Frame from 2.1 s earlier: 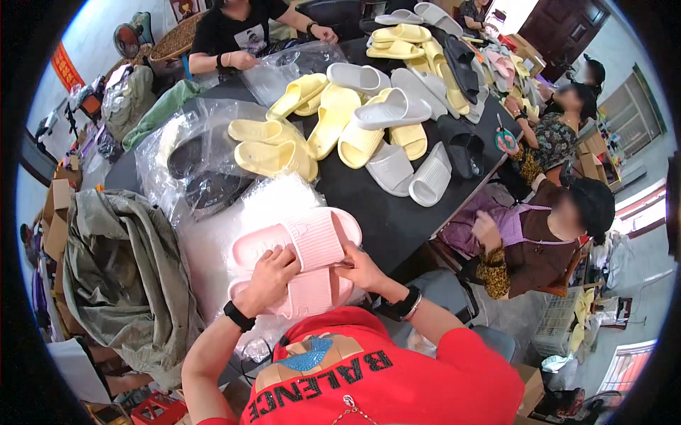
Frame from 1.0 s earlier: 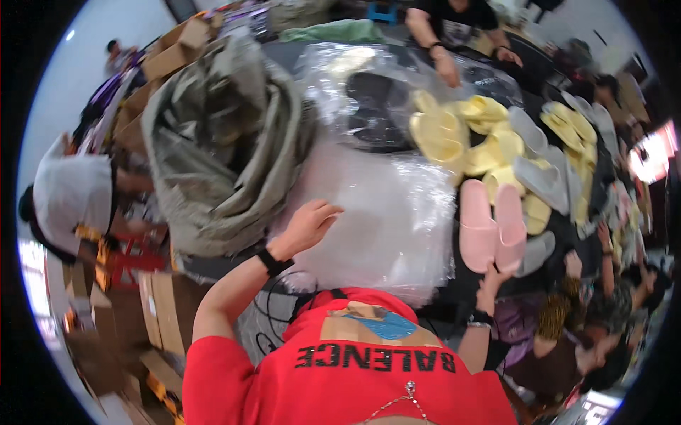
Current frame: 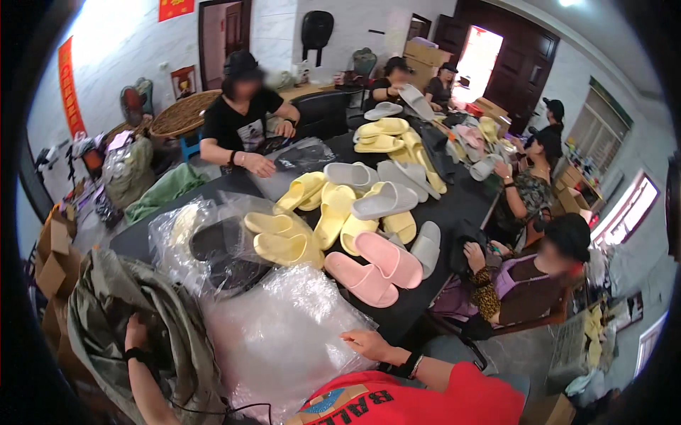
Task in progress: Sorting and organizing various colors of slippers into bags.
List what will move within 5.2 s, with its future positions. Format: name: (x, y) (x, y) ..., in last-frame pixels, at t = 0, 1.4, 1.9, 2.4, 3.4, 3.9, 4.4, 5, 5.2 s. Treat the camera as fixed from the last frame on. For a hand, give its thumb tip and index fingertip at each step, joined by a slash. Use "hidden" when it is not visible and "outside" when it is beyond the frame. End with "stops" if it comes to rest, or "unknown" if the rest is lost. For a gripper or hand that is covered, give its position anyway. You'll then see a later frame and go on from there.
pair of yellow slippers: hidden (171, 356) (293, 336) (292, 336) (299, 343) (304, 340) (294, 340) (298, 342) (299, 340)
clear plastic bag: hidden (163, 324) (284, 338) (282, 342) (289, 354) (291, 346) stops
large olive-green woven sack: (138, 335) (160, 363) stops
left hand: (147, 323)/(144, 314) (83, 235)/(86, 216) (211, 333)/(195, 311) (229, 364)/(221, 361) (271, 406)/(282, 391) (304, 352)/(301, 328) (287, 351)/(288, 336) (301, 345)/(299, 336) (297, 345)/(293, 338)
right hand: (352, 342)/(346, 335) (329, 311)/(309, 317) (361, 316)/(358, 309) (352, 323)/(351, 314) (356, 313)/(354, 313) (349, 326)/(346, 326) (364, 325)/(364, 325) (351, 339)/(347, 325) (363, 335)/(361, 322)

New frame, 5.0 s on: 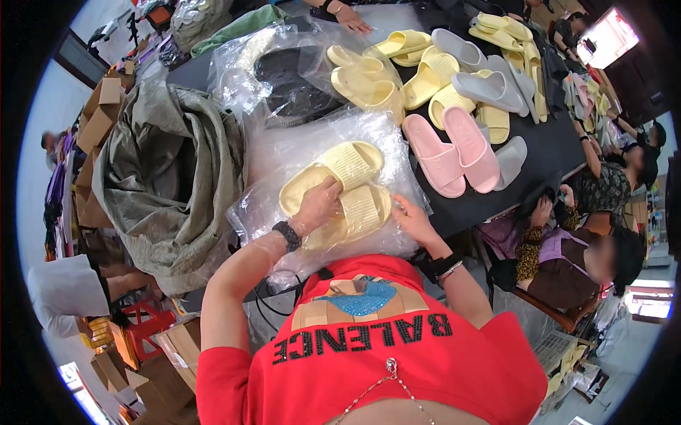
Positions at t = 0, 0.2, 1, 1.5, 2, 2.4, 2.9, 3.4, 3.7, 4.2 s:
pair of yellow slippers: (336, 195) (338, 195) (344, 205) (332, 203) (292, 189) (191, 137) (344, 178) (321, 193) (301, 204) (353, 174)
clear plastic bag: (322, 200) (327, 199) (329, 199) (342, 198) (368, 189) (358, 185) (332, 194) (337, 190) (338, 191) (331, 192)
left hand: (338, 201)/(340, 190) (335, 200)/(333, 190) (338, 217)/(341, 209) (327, 213)/(330, 200) (280, 190)/(284, 182) (185, 148)/(187, 129) (339, 183)/(341, 174) (317, 201)/(320, 187) (296, 212)/(299, 200) (348, 181)/(352, 170)
right hand: (394, 213)/(395, 197) (407, 214)/(410, 199) (404, 172)/(401, 176) (402, 213)/(404, 217) (443, 208)/(447, 213) (452, 201)/(448, 201) (420, 206)/(419, 209) (419, 235)/(419, 237) (416, 231)/(417, 231) (382, 240)/(390, 213)

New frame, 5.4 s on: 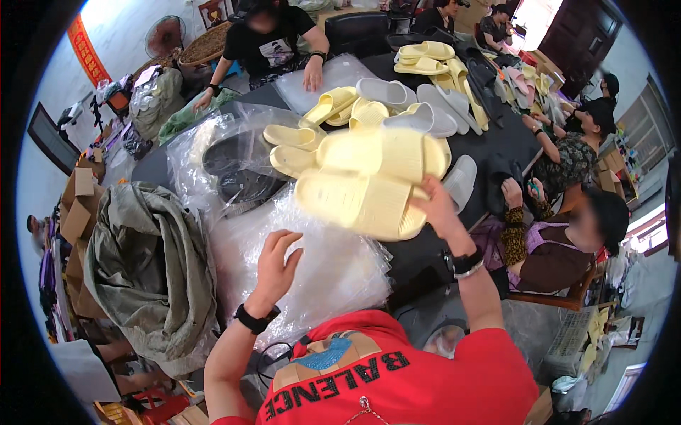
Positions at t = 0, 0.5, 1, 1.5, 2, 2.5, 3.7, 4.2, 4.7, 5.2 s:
pair of yellow slippers: (372, 183) (370, 126) stops
pair of light grey slippers: hidden hidden hidden hidden hidden hidden (113, 286) (185, 294) (166, 330) (166, 330)
clear plastic bag: hidden hidden hidden hidden hidden hidden (113, 289) (185, 296) (164, 332) (164, 332)
large olive-green woven sack: (149, 271) (149, 271) (149, 271) (149, 271) (149, 271) (145, 272) (137, 260) (158, 284) stops
left hand: (301, 253)/(300, 236) (280, 276)/(281, 268) (254, 286)/(249, 274) (154, 255)/(148, 251) (163, 252)/(158, 247) (138, 248)/(138, 247) (97, 288)/(89, 252) (230, 312)/(218, 277) (311, 309)/(303, 250) (309, 271)/(291, 209)
right hand: (406, 199)/(411, 175) (384, 195)/(387, 178) (341, 301)/(328, 272) (333, 298)/(326, 269) (328, 316)/(326, 277) (324, 311)/(325, 274) (311, 314)/(308, 280) unknown

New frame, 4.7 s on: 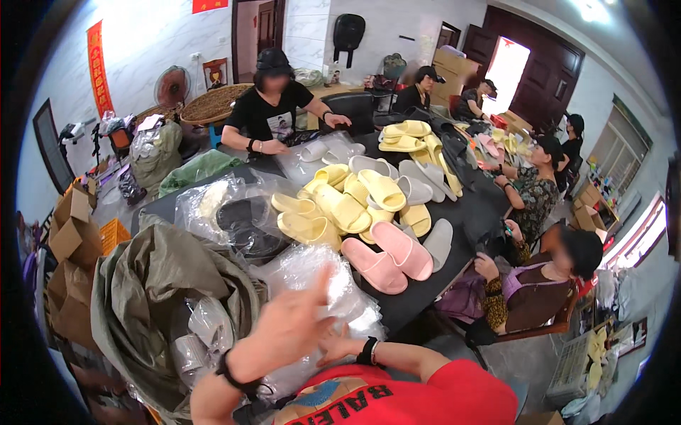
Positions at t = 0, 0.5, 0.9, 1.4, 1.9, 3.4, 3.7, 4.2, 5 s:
pair of light grey slippers: (204, 338) (204, 338) (199, 347) (206, 346) (206, 346) (219, 339) (219, 351) (193, 337) (317, 309)
clear plastic bag: (202, 340) (202, 340) (197, 350) (204, 349) (204, 349) (219, 343) (220, 356) (192, 348) (309, 305)
left hand: (331, 328)/(329, 275) (325, 301)/(316, 250) (228, 351)/(207, 328) (310, 333)/(296, 277) (307, 315)/(324, 257) (209, 337)/(190, 311) (208, 346)/(192, 335) (159, 316)/(163, 317) (234, 318)/(238, 316)

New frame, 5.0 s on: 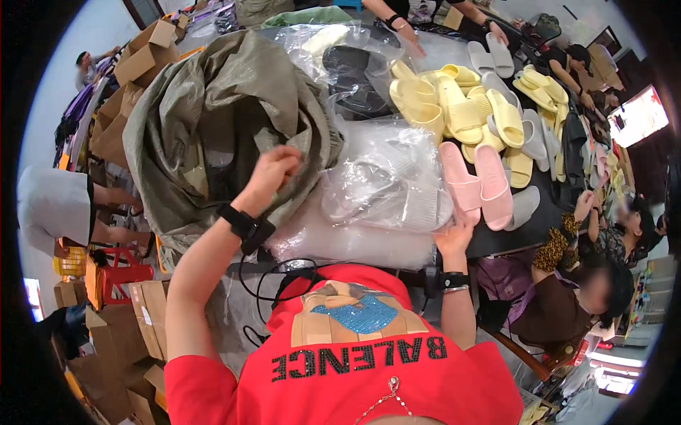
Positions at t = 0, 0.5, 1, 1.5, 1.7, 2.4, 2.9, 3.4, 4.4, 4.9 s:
pair of light grey slippers: (388, 193) (385, 196) (385, 198) (371, 192) (373, 195) (379, 207) (369, 208) (341, 185) (344, 162) (402, 196)
clear plastic bag: (383, 186) (382, 189) (380, 191) (368, 191) (366, 195) (375, 203) (371, 211) (410, 205) (374, 199) (353, 196)
left hand: (299, 158)/(305, 158) (332, 177)/(345, 156) (326, 223)/(312, 195) (322, 197)/(320, 188) (328, 215)/(337, 198) (374, 220)/(383, 209) (360, 217)/(366, 206) (327, 194)/(323, 180) (337, 165)/(343, 155) (400, 198)/(407, 189)
right hand: (460, 210)/(450, 200) (445, 218)/(451, 207) (446, 221)/(452, 209) (433, 220)/(437, 210) (436, 216)/(438, 206) (437, 206)/(432, 208) (434, 208)/(431, 210) (480, 219)/(475, 220) (428, 245)/(431, 236) (418, 255)/(419, 243)

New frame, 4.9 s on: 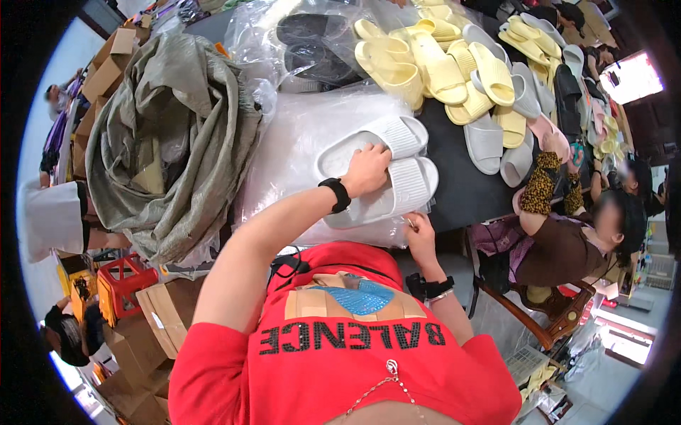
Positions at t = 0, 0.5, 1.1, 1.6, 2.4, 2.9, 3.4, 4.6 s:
pair of light grey slippers: (378, 170) (337, 145) (311, 174) (369, 187) (473, 142) (463, 144) stops
clear plastic bag: (330, 172) (341, 172) (344, 171) (338, 168) stops
bagged yellow slippers: (148, 170) (148, 170) (148, 170) (148, 170) (148, 170) (148, 170) (148, 170) (128, 180)
left hand: (377, 170)/(384, 159) (328, 151)/(336, 142) (304, 181)/(314, 168) (351, 195)/(365, 188) (311, 172)/(317, 160) (201, 172)/(199, 162) (173, 167)/(161, 147) (164, 187)/(162, 164)
right hand: (404, 228)/(405, 215) (400, 237)/(397, 228) (410, 217)/(410, 211) (398, 218)/(408, 180) (479, 180)/(486, 177) (479, 176)/(485, 167) (462, 181)/(464, 172) (426, 184)/(426, 174)

